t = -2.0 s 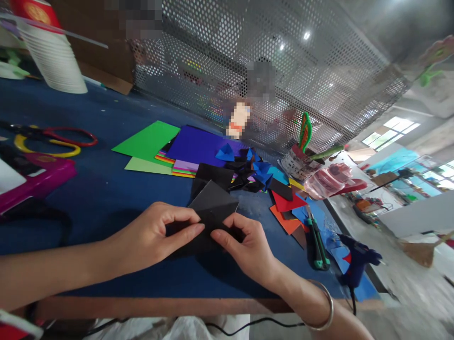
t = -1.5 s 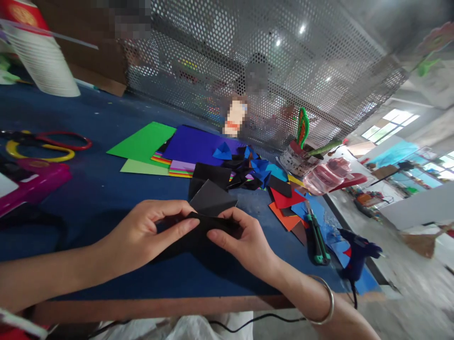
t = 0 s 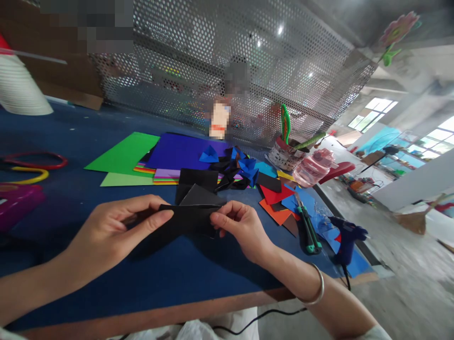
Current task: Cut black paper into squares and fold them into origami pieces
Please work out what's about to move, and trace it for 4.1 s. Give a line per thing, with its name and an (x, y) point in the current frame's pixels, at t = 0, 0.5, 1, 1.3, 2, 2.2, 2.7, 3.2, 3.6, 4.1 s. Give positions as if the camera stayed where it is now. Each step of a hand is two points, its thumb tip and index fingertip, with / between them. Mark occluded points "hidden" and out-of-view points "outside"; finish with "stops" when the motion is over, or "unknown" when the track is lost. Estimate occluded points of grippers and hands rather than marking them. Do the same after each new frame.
black origami paper: (187, 221) (188, 220) (187, 219) (187, 220) (188, 220) (188, 225) (186, 234) (180, 254) (177, 255) (175, 259)
left hand: (175, 215)/(171, 220) (173, 213)/(171, 217) (173, 212)/(170, 217) (172, 213)/(170, 219) (170, 209)/(171, 216) (167, 214)/(172, 224) (177, 220)/(174, 234) (189, 234)/(168, 251) (190, 234)/(165, 250) (192, 237)/(167, 251)
right hand: (203, 217)/(218, 220) (208, 215)/(218, 216) (208, 219)/(217, 220) (215, 217)/(217, 219) (207, 218)/(212, 213) (207, 219)/(213, 216) (189, 246)/(196, 222) (186, 243)/(201, 250) (188, 243)/(199, 247) (191, 244)/(200, 251)

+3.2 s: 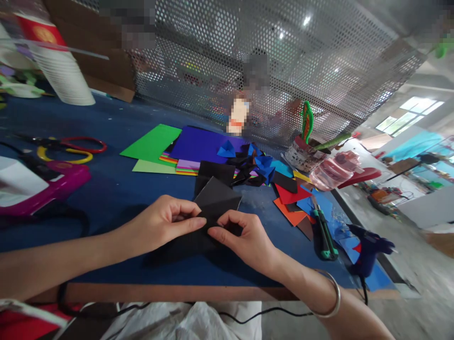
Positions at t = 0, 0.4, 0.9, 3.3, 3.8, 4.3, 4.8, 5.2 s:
black origami paper: (199, 239) (196, 240) (194, 243) (203, 236) (210, 237) (212, 240) (198, 236) (199, 237)
right hand: (205, 230)/(217, 238) (206, 230)/(215, 236) (208, 231)/(216, 239) (213, 247)/(209, 244) (220, 246)/(224, 234) (245, 244)/(245, 234) (196, 262)/(203, 264) (205, 246)/(205, 250)

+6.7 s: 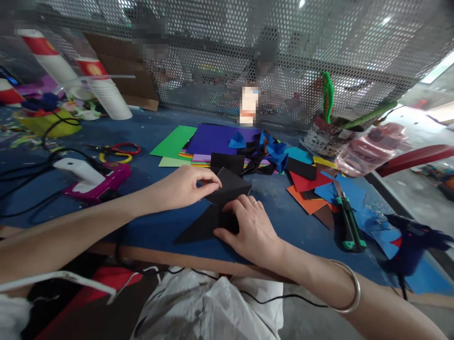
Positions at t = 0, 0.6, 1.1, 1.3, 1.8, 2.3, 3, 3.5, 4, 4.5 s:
black origami paper: (210, 221) (214, 213) (216, 188) (219, 193) (221, 187) (222, 202) (229, 202) (230, 200) (232, 201) (234, 201)
left hand: (219, 187)/(220, 191) (214, 215)/(232, 197) (212, 189)/(208, 187) (213, 197)/(212, 195) (222, 202)/(211, 204) (216, 191)/(217, 188) (219, 231)/(232, 223) (221, 228)/(231, 221) stops
right hand: (215, 229)/(223, 214) (222, 203)/(226, 201) (231, 196)/(234, 185) (228, 195)/(237, 178) (233, 190)/(239, 196) (232, 207)/(233, 190) (231, 216)/(234, 214) (232, 216)/(237, 210) (243, 212)/(243, 207) (251, 209)/(250, 204)

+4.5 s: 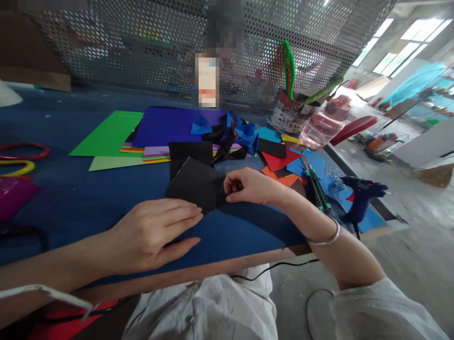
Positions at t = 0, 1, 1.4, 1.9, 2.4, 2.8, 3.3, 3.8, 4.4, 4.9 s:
black origami paper: (207, 196) (207, 197) (208, 197) (202, 199) (201, 199) (199, 201) (194, 206) (193, 207) (195, 206) (199, 201)
left hand: (194, 233)/(204, 222) (193, 232)/(204, 222) (193, 232)/(205, 222) (191, 228)/(206, 220) (192, 223)/(209, 220) (181, 230)/(202, 227) (155, 245)/(188, 234) (146, 251)/(182, 241) (163, 240)/(188, 226) (184, 234)/(203, 223)
right hand: (229, 200)/(227, 196) (237, 195)/(228, 196) (239, 193)/(228, 194) (206, 209)/(210, 205) stops

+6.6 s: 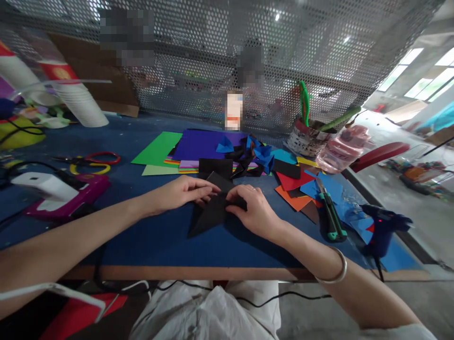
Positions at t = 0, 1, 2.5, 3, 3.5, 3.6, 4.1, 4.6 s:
black origami paper: (213, 211) (213, 193) (210, 199) (210, 199) (214, 197) (216, 199) (220, 191) (220, 193)
left hand: (216, 191)/(222, 195) (204, 190)/(221, 192) (217, 196)/(220, 192) (216, 196)/(219, 195) (218, 202)/(222, 202) (216, 199)/(223, 205) (219, 207)/(215, 169) (214, 192)/(208, 190)
right hand: (229, 207)/(226, 203) (228, 203)/(219, 169) (221, 212)/(216, 205) (221, 214)/(214, 210) (223, 202)/(230, 207) (224, 201)/(231, 207) (228, 195)/(237, 202) (226, 197)/(234, 200)

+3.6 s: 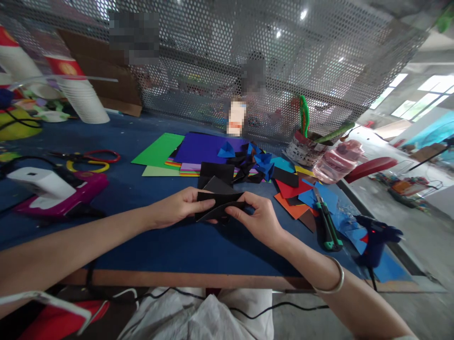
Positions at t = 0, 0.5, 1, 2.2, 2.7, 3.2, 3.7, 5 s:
left hand: (221, 204)/(225, 210) (222, 212)/(219, 174) (218, 196)/(211, 194) (215, 195)/(202, 193) (222, 197)/(213, 195) (222, 198)/(213, 196) (222, 200)/(213, 198) (221, 218)/(210, 225)

